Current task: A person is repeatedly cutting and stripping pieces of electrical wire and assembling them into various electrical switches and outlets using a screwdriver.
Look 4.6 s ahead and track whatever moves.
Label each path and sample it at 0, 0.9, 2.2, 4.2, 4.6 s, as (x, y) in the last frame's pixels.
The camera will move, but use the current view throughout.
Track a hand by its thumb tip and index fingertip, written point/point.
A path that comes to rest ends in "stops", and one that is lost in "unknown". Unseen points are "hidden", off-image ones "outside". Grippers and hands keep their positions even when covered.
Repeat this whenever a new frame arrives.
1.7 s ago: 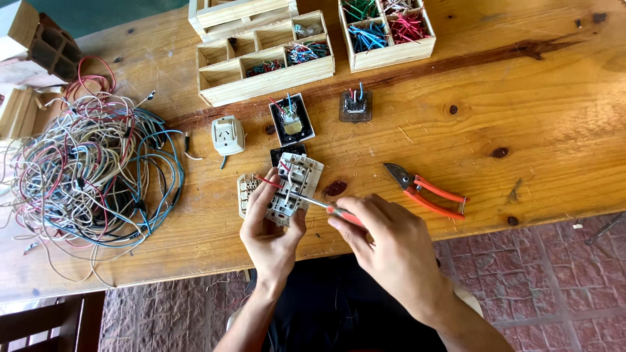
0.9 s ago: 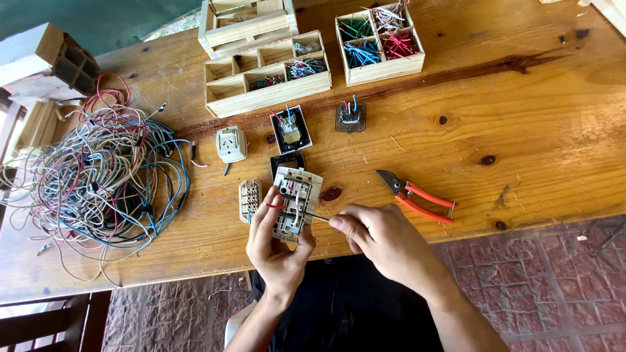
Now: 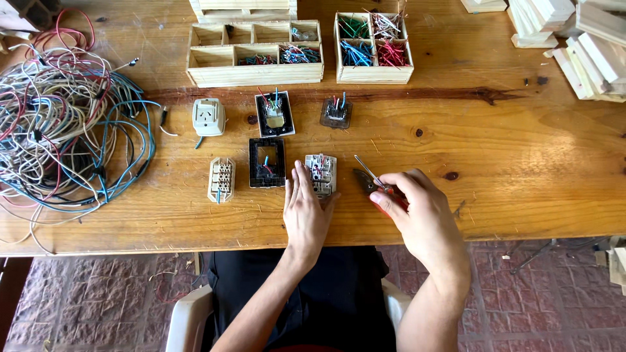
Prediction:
orange-handled screwdriver: (379, 183) (367, 156) (375, 163) (371, 172) (371, 172)
orange-handled shears: (368, 183) (368, 183) (368, 183) (396, 139) (380, 153)
left hand: (339, 192)/(298, 163) (337, 227)/(326, 226) (333, 229)/(319, 231) (76, 188)/(55, 176) (60, 178)/(64, 187)
right hand: (375, 189)/(380, 177) (361, 170)/(361, 154) (364, 182)/(362, 165) (407, 142)/(395, 138) (387, 170)/(394, 133)

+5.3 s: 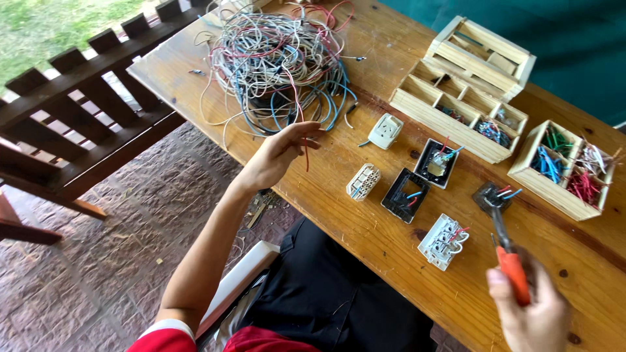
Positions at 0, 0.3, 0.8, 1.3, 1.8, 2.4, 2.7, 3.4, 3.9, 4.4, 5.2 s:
orange-handled shears: (508, 254) (461, 240) (345, 149) (332, 132) (323, 134) (317, 131) (318, 134) (335, 140) (328, 140) (329, 155) (449, 261)
long red wire: (301, 137) (290, 91) (313, 93) (323, 113) (280, 98) (283, 94) (276, 97) (276, 97) (278, 89) (282, 92) (285, 128)
short red wire piece: hidden hidden hidden hidden hidden hidden hidden hidden (290, 90) (295, 92) (440, 220)
left hand: (298, 147)/(320, 128) (331, 116)/(335, 111) (291, 95)/(292, 96) (304, 106)/(307, 106) (302, 108)/(304, 117) (306, 115)/(309, 113) (310, 116)/(307, 115) (314, 114)/(315, 111) (285, 93)/(296, 95) (290, 97)/(300, 105) (433, 219)/(434, 224)
right hand: (500, 273)/(522, 250) (450, 260)/(456, 234) (337, 163)/(355, 136) (324, 144)/(333, 128) (311, 146)/(330, 120) (305, 148)/(329, 111) (304, 150)/(329, 119) (322, 153)/(336, 139) (317, 151)/(341, 129) (314, 170)/(335, 156) (443, 269)/(450, 248)

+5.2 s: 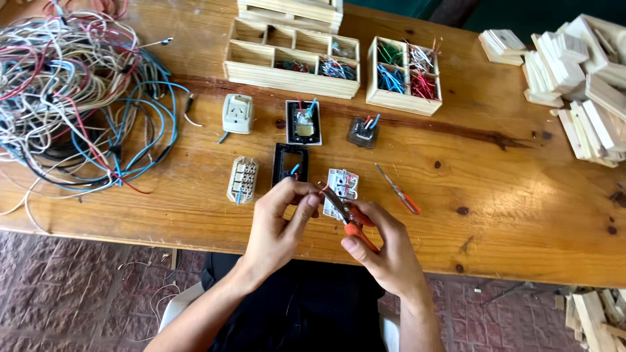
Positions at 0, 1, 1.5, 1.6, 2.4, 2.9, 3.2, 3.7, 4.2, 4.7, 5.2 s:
orange-handled shears: (348, 221) (365, 214) (376, 251) (385, 249) (433, 212) (524, 225) (518, 251) (397, 218) (420, 228) stops
short red wire piece: (321, 192) (292, 207) (324, 230) (329, 239) (346, 236) (357, 235) (355, 248) (310, 199) (322, 227) (317, 214) (353, 201)
left hand: (313, 195)/(318, 198) (327, 206)/(285, 220) (328, 225)/(335, 233) (331, 235)/(335, 240) (296, 59)/(300, 56) (383, 243)/(395, 218) (379, 259)/(390, 230) (311, 225)/(312, 232) (320, 235)/(310, 256) (313, 209)/(312, 221) (357, 204)/(362, 200)
right hand: (345, 235)/(345, 207) (364, 235)/(349, 217) (380, 268)/(343, 253) (385, 275)/(344, 259) (389, 235)/(368, 218) (501, 247)/(447, 211) (500, 258)/(434, 218) (380, 224)/(404, 206) (325, 231)/(322, 223) (325, 219)/(326, 220) (351, 220)/(351, 204)

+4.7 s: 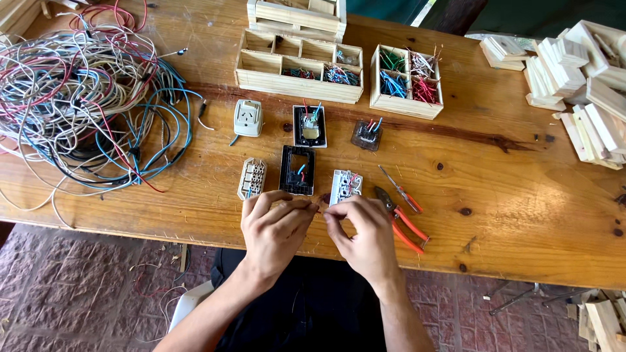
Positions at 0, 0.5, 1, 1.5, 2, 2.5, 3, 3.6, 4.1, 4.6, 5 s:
white triple switch module: (346, 186) (346, 186) (350, 194) (352, 191) (355, 198) (334, 209) (332, 211) (333, 211) (334, 210) (352, 213) (350, 198)
short red wire piece: (319, 210) (357, 199) (395, 198) (385, 195) (389, 198) (357, 226) (351, 224) (349, 221) (365, 210) stops
left hand: (315, 203)/(313, 215) (357, 200)/(361, 196) (359, 224)/(339, 178) (361, 216)/(338, 165) (368, 230)/(354, 172) (350, 237)/(327, 177) (349, 239)/(326, 179) (345, 236)/(330, 178) (348, 240)/(327, 174) (360, 241)/(350, 186) (360, 228)/(338, 172)
right hand: (325, 214)/(327, 214) (351, 215)/(350, 200) (394, 196)/(399, 195) (385, 195)/(386, 184) (390, 197)/(393, 185) (356, 225)/(356, 218) (352, 225)/(350, 221) (345, 224)/(346, 215) (365, 217)/(369, 200) (407, 214)/(406, 207) (410, 205)/(415, 196)

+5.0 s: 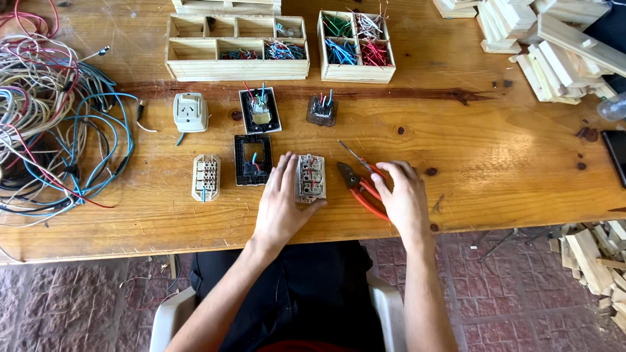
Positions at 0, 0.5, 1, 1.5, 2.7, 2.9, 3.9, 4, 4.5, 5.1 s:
orange-handled screwdriver: (367, 164) (367, 163) (384, 158) (349, 208) (331, 207) (330, 206) (328, 204) (328, 200) (331, 198) (333, 198)
short red wire piece: (315, 182) (318, 181) (319, 183) (305, 179) (302, 176) stops
left hand: (326, 207)/(293, 154) (318, 187)/(317, 185) (311, 187)/(312, 184) (292, 183)/(294, 183) stops
right hand: (372, 174)/(376, 164) (368, 175)/(373, 163) (380, 176)/(381, 158) (341, 221)/(339, 204) (328, 213)/(323, 212) (329, 213)/(323, 216) (314, 218)/(326, 199) (318, 211)/(325, 199) (325, 208)/(337, 194) (328, 201)/(329, 202)

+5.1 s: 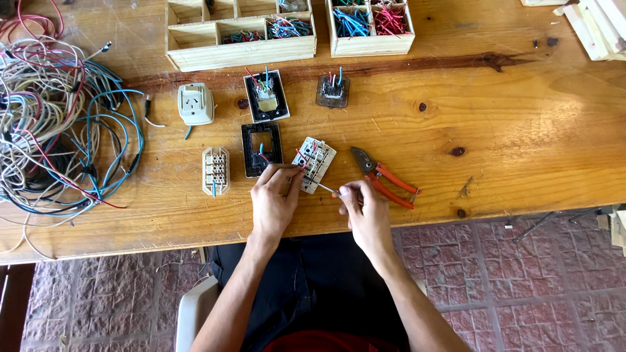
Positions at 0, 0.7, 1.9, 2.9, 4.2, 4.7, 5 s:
orange-handled screwdriver: (336, 194) (335, 194) (339, 189) (340, 193) (382, 142) stops
short red wire piece: (303, 166) (303, 166) (305, 166) (304, 169) (319, 170) (319, 170) hidden
left hand: (302, 172)/(301, 171) (301, 172)/(301, 171) (304, 172)/(303, 170) (302, 176)/(301, 171) (313, 186)/(302, 155) (316, 197)/(313, 149) (321, 193)/(315, 148)
right hand: (341, 189)/(343, 190) (342, 195)/(347, 187) (334, 192)/(340, 184) (346, 189)/(345, 195) (319, 188)/(324, 126) (325, 189)/(324, 129) (314, 171)/(315, 167)

